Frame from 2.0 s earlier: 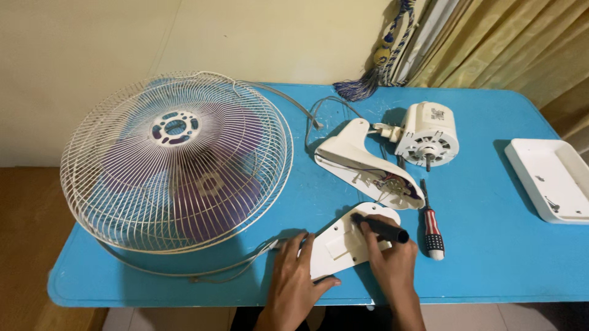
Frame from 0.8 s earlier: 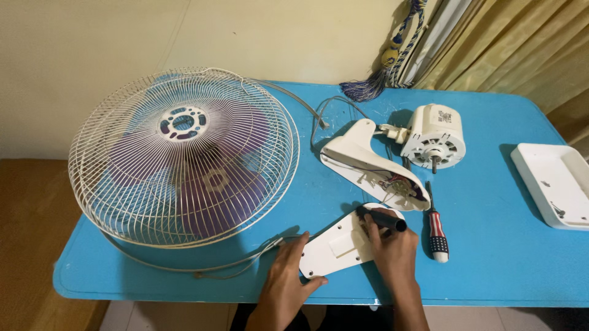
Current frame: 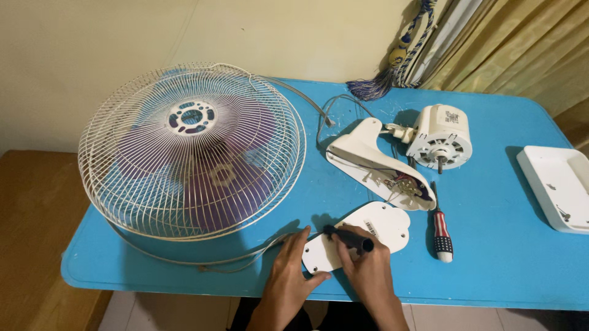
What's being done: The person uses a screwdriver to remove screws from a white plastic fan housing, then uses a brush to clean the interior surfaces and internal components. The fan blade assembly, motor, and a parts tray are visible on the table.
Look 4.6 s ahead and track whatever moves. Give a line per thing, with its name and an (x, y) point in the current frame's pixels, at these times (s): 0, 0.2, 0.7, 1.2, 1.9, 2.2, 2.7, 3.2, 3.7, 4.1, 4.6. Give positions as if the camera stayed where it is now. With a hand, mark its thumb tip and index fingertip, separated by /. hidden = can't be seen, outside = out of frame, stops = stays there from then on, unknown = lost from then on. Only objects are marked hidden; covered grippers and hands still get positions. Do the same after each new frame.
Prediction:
black brush: (349, 238) (332, 253) (327, 273) (350, 244) (334, 266) (330, 255) (350, 268) (341, 261) (347, 266) (371, 268) (352, 280)
left hand: (329, 279)/(306, 227) (320, 277)/(307, 224) (310, 271)/(307, 226) (330, 279)/(306, 228) (323, 274)/(307, 227) (326, 274)/(307, 228) (330, 282)/(311, 234) stops
right hand: (338, 239)/(340, 230) (319, 256)/(322, 248) (312, 274)/(313, 260) (335, 243)/(338, 235) (321, 271)/(322, 258) (317, 260)/(320, 245) (335, 275)/(336, 263) (328, 265)/(331, 252) (332, 270)/(334, 256) (354, 270)/(357, 257) (339, 284)/(340, 271)

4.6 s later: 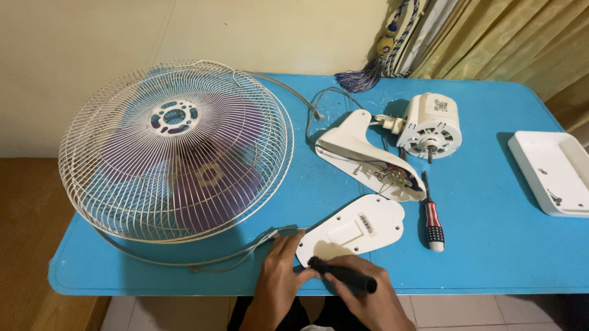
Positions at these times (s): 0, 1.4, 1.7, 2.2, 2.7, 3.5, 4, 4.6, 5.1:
black brush: (343, 274) (367, 268) (402, 255) (384, 267) (375, 271) (363, 265) (387, 260) (402, 252) (416, 242)
white plastic cover plate: (352, 231) (352, 232) (351, 234) (345, 236) (343, 235) (342, 236) (339, 240) (333, 241) (332, 241)
left hand: (319, 276)/(302, 231) (337, 266)/(327, 230) (342, 268)/(326, 232) (343, 267)/(327, 228) (343, 265)/(331, 225) (337, 272)/(330, 223) (357, 273)/(341, 223) stops
right hand: (330, 278)/(331, 265) (352, 267)/(357, 256) (386, 252)/(392, 244) (368, 267)/(371, 256) (360, 270)/(364, 259) (348, 266)/(352, 254) (370, 257)/(376, 250) (385, 247)/(392, 239) (400, 236)/(405, 232)

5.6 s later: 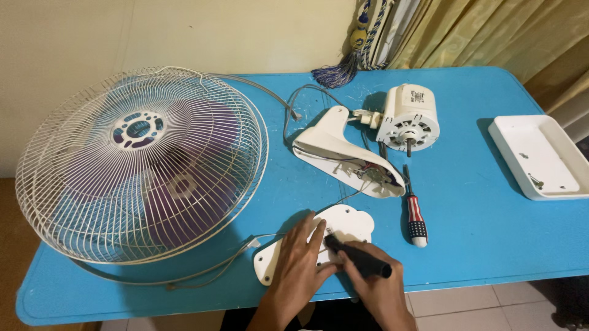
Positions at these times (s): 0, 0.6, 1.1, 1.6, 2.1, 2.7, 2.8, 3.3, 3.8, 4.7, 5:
black brush: (358, 256) (364, 246) (387, 226) (349, 241) (372, 223) (355, 236) (371, 229) (359, 226) (356, 223) (342, 233) (367, 223)
white plastic cover plate: (318, 243) (319, 243) (319, 243) (318, 243) (318, 243) (316, 243) (317, 243) (317, 242) (315, 244) (323, 244) (335, 239)
left hand: (335, 270)/(319, 222) (341, 271)/(319, 223) (339, 275)/(311, 225) (334, 273)/(307, 223) (331, 277)/(302, 227) (326, 276)/(297, 228) (325, 276)/(296, 228) (327, 275)/(298, 229) (324, 278)/(295, 229) (315, 281)/(291, 227) (309, 279)/(288, 233)
right hand: (343, 257)/(349, 246) (350, 243)/(355, 234) (374, 222)/(380, 215) (336, 240)/(341, 233) (357, 220)/(364, 213) (339, 234)/(344, 224) (357, 225)/(363, 217) (345, 224)/(350, 218) (343, 221)/(349, 217) (328, 233)/(332, 226) (352, 220)/(361, 214)

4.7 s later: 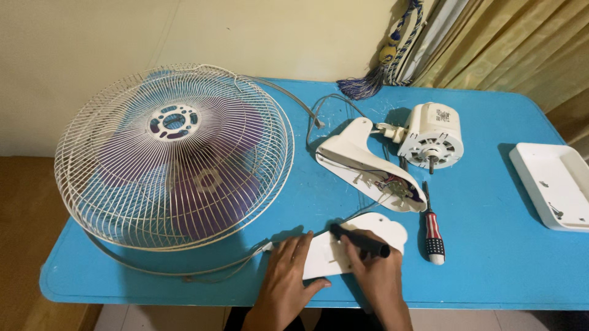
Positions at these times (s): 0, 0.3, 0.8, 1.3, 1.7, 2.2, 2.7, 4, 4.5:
black brush: (360, 241) (385, 234) (346, 252) (363, 238) (326, 258) (327, 262) (363, 241) (333, 259) (389, 234)
white plastic cover plate: (339, 251) (351, 247) (362, 238) (354, 242) (360, 239) (360, 239) (356, 243) (361, 239) (354, 243)
left hand: (328, 287)/(308, 231) (323, 284)/(304, 237) (324, 281)/(307, 232) (324, 281)/(307, 229) (316, 280)/(304, 221) (319, 279)/(302, 222) (324, 281)/(305, 229) stops
right hand: (346, 240)/(349, 234) (370, 229)/(379, 224) (333, 250)/(336, 245) (351, 236)/(356, 231) (315, 261)/(320, 252) (315, 262)/(321, 252) (350, 239)/(355, 234) (321, 261)/(326, 254) (373, 230)/(380, 228)

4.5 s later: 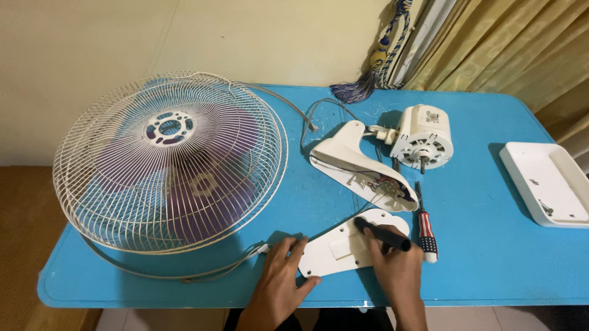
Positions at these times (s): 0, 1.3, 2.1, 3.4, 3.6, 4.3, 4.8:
black brush: (383, 234) (397, 254) (375, 251) (383, 248) stops
white plastic cover plate: (350, 245) (334, 225) (335, 234) (299, 210) (295, 206) (289, 191) (289, 187)
left hand: (320, 282)/(304, 236) (319, 262)/(306, 228) (306, 254)/(328, 251) (310, 263)/(279, 222) (308, 258)/(282, 225) (302, 241)/(286, 210) (300, 240)/(286, 210)
right hand: (368, 232)/(375, 229) (388, 262)/(392, 234) (387, 261)/(374, 237) (312, 210)/(310, 211) (305, 200)/(305, 200) (300, 196)/(308, 184) (302, 198)/(306, 190)

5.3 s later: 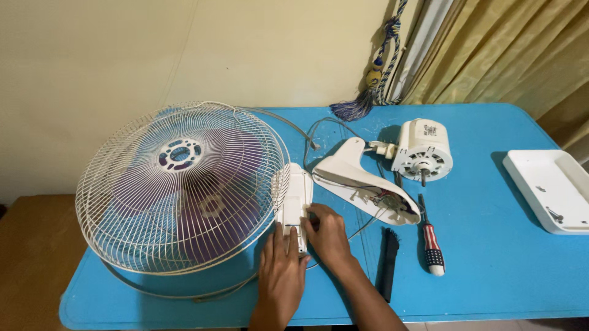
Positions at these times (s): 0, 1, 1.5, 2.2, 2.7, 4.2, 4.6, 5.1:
white fan housing with wiring: (364, 185) (364, 185) (360, 181) (366, 183) (370, 184) (384, 180) stops
left hand: (308, 258)/(291, 229) (339, 232)/(329, 209) (362, 198)/(357, 196) (345, 194)/(340, 192) (351, 195)/(335, 178) (361, 199)/(359, 175) (358, 196)/(359, 173) (355, 191)/(357, 171)
right hand: (303, 220)/(308, 209) (394, 197)/(412, 174) (394, 197)/(396, 187) (408, 196)/(404, 189) (420, 199)/(406, 193) (419, 212)/(398, 203) (414, 215)/(399, 195) (411, 216)/(392, 202)

